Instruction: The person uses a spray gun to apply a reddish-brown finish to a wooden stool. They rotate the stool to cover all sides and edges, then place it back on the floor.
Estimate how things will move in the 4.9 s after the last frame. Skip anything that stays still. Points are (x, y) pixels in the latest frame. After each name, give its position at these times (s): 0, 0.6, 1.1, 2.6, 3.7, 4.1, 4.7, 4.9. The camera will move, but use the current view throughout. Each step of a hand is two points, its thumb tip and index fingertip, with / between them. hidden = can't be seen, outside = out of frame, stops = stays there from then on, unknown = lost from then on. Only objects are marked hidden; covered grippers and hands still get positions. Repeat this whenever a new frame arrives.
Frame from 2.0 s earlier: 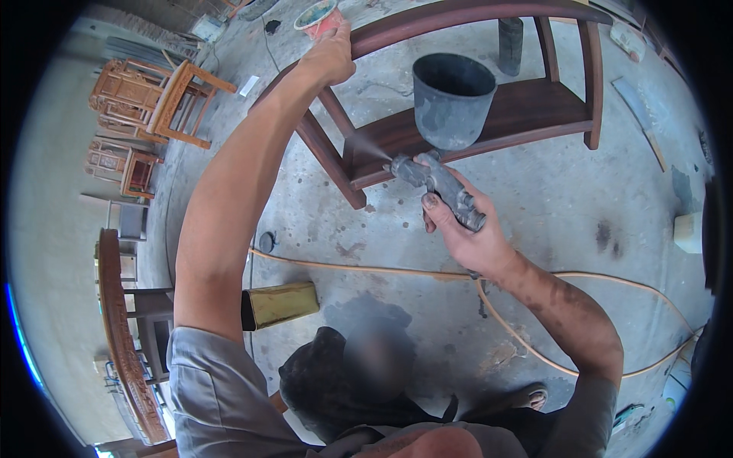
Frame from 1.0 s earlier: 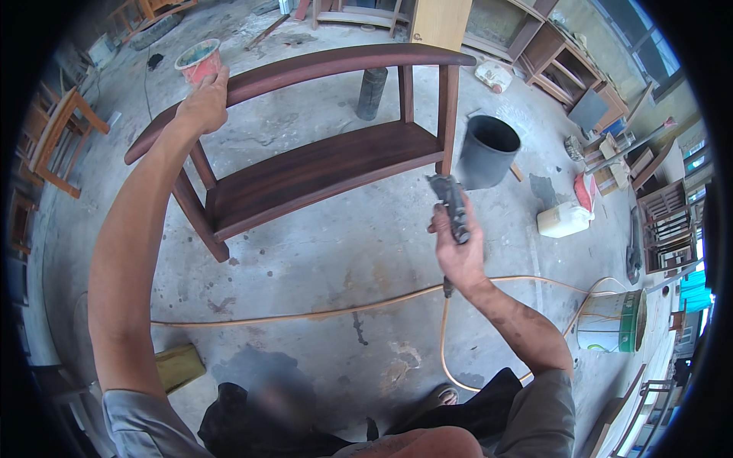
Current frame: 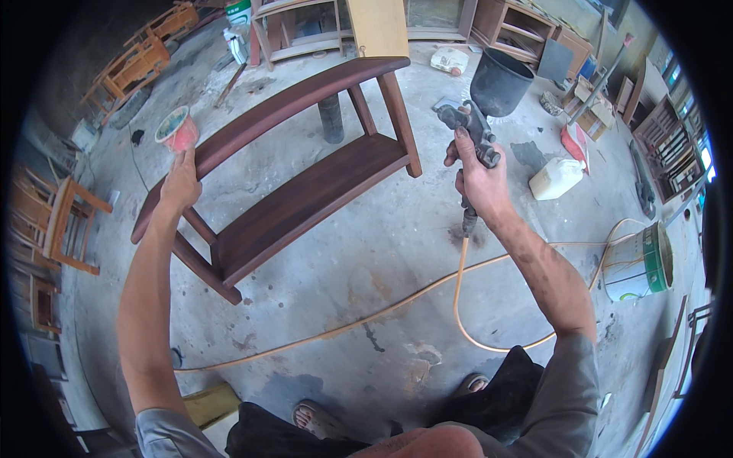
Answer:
reddish-brown wooden stool: (298, 189) (296, 190) (297, 188) (206, 259) stops
gray spray gun with black cup: (478, 126) (478, 127) (479, 139) (480, 239) (389, 279) (387, 266) (384, 330) (382, 331)
left hand: (188, 182)/(187, 143) (186, 188)/(181, 145) (185, 187)/(179, 146) (155, 260)/(144, 271) outside/(268, 441) outside/(285, 447) unknown
right hand: (459, 127)/(451, 149) (459, 133)/(452, 130) (463, 145)/(457, 132) (467, 253)/(463, 231) (383, 303)/(372, 272) (386, 291)/(374, 257) (393, 360)/(369, 323) (391, 362)/(365, 326)

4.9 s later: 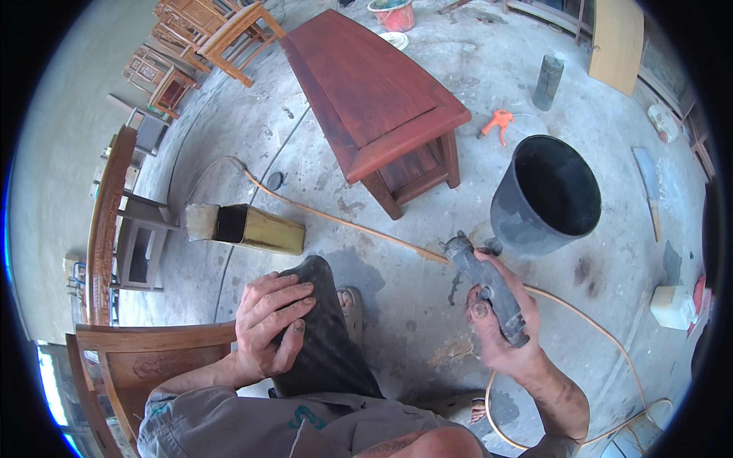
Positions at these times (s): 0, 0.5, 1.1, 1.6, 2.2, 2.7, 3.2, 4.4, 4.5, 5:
gray spray gun with black cup: (490, 273) (487, 276) (543, 238) (488, 272) (508, 258) (453, 280) (445, 282) (467, 245) (462, 254) (454, 275)
left hand: (296, 323)/(310, 303) (300, 321)/(315, 302) (303, 322)/(317, 301) (303, 322)/(318, 302) (300, 324)/(316, 304) (300, 328)/(314, 307) (296, 328)/(309, 309) (286, 324)/(293, 305) (287, 324)/(295, 305) (287, 327)/(298, 310)
right hand: (472, 307)/(481, 256) (470, 308)/(480, 256) (522, 269)/(535, 222) (469, 306)/(477, 254) (487, 291)/(499, 241) (440, 306)/(444, 266) (433, 301)/(436, 271) (459, 274)/(457, 234) (455, 280)/(455, 239) (446, 297)/(451, 264)

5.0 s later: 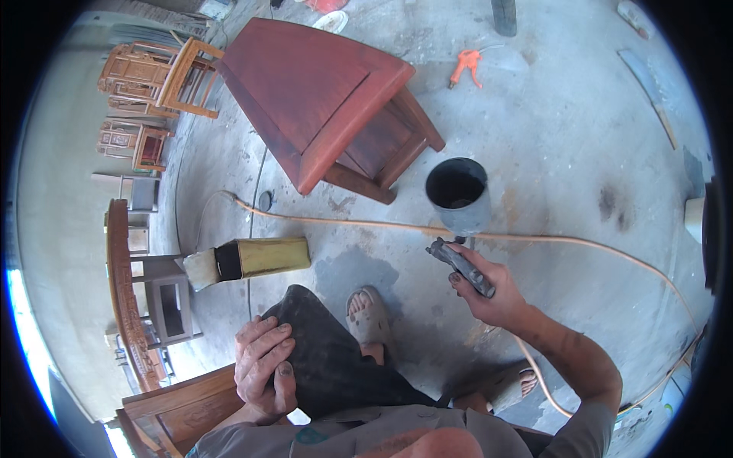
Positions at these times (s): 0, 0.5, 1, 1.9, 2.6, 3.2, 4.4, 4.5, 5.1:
reddish-brown wooden stool: (323, 109) (323, 109) (323, 109) (323, 109) (302, 94) (327, 156) (315, 65) (316, 68) (297, 83)
gray spray gun with black cup: (460, 254) (517, 199) (514, 208) (523, 233) (521, 248) (597, 264) (596, 283) (590, 282) (547, 190)
left hand: (286, 362)/(291, 343) (290, 361)/(296, 342) (288, 364)/(293, 346) (297, 359)/(303, 340) (274, 136)/(278, 144) (312, 192)/(308, 171) (299, 70)/(296, 57) (302, 75)/(299, 61) (275, 127)/(266, 96)
right hand: (458, 280)/(455, 243) (503, 221)/(505, 183) (500, 223)/(504, 194) (508, 280)/(506, 206) (504, 288)/(500, 226) (579, 291)/(587, 246) (582, 307)/(591, 263) (575, 305)/(584, 263) (529, 206)/(533, 172)

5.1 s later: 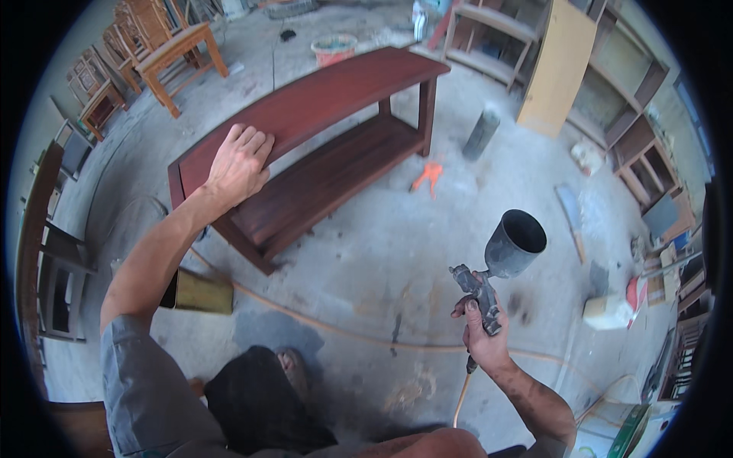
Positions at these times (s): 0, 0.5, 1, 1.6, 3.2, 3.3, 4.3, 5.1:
reddish-brown wooden stool: (321, 143) (304, 156) (300, 148) (314, 146) (318, 146) stops
gray spray gun with black cup: (483, 289) (467, 101) (442, 59) (447, 84) (456, 92) (457, 98) (461, 136) (459, 105)
left hand: (261, 167)/(270, 133) (235, 121)/(242, 101) (231, 122)/(240, 97) (231, 124)/(234, 74) stops
right hand: (470, 299)/(473, 275) (449, 108)/(449, 115) (423, 56)/(426, 71) (429, 82)/(428, 86) (439, 91)/(438, 94) (440, 98)/(440, 100) (445, 134)/(444, 133) (442, 102)/(441, 108)

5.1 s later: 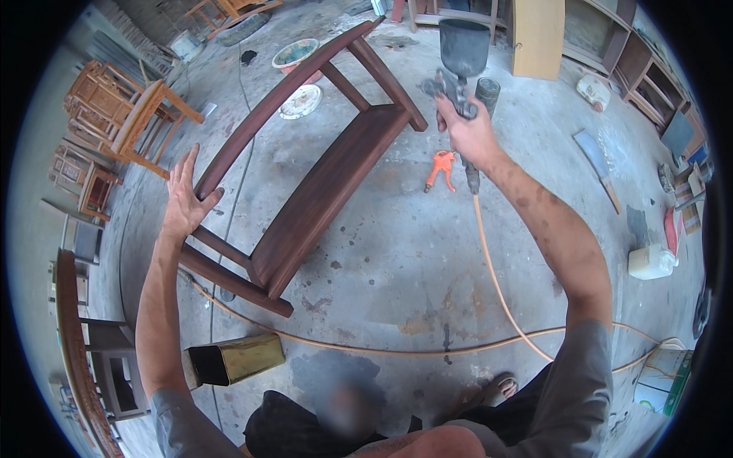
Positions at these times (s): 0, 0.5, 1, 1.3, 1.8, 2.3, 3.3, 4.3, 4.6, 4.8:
reddish-brown wooden stool: (318, 185) (309, 193) (303, 203) (297, 214) (301, 210) (279, 231) (302, 198) (297, 202) (299, 196) (301, 195)
gray spray gun with black cup: (456, 94) (463, 133) (425, 248) (353, 301) (348, 328) (276, 287) (268, 270) (372, 140) (399, 99) (409, 108)
left hand: (215, 194)/(196, 145) (220, 187)/(198, 142) (221, 183)/(197, 145) (232, 176)/(203, 142) (238, 163)/(212, 132) (230, 168)/(204, 135) (224, 176)/(196, 142) stops
right hand: (435, 98)/(436, 102) (449, 139)/(443, 142) (416, 274)/(406, 249) (357, 326)/(338, 297) (351, 354)/(332, 326) (274, 315)/(257, 280) (262, 290)/(254, 264) (357, 158)/(362, 134) (379, 108)/(383, 109) (391, 118)/(395, 120)

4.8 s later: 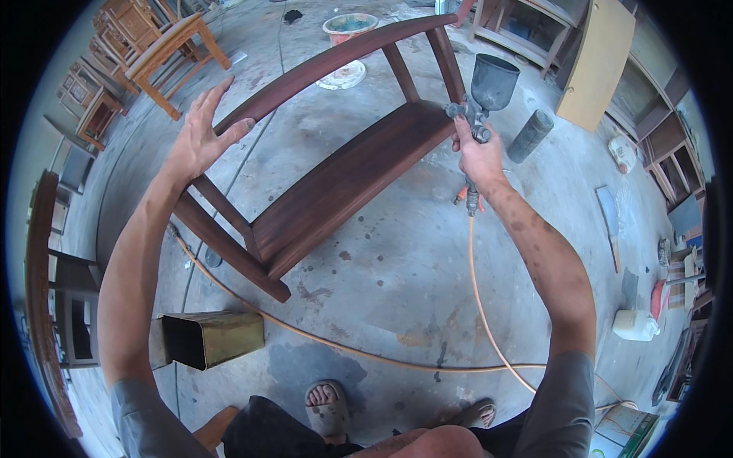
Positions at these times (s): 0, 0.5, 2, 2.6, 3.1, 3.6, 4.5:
reddish-brown wooden stool: (338, 172) (340, 173) (345, 176) (346, 169) (347, 136) (321, 83) (299, 169)
gray spray gun with black cup: (475, 117) (474, 85) (538, 168) (570, 86) (559, 260) (566, 293) (530, 318)
left hand: (250, 125)/(229, 78) (253, 128)/(231, 80) (249, 144)/(243, 86) (255, 163)/(249, 98) (277, 175)/(275, 110) (391, 86)/(386, 101) (237, 260)/(259, 256)
right hand: (456, 120)/(455, 124) (453, 80)/(451, 92) (523, 173)/(515, 179) (550, 80)/(538, 88) (549, 273)/(545, 243) (561, 309)/(555, 277) (513, 334)/(517, 299)

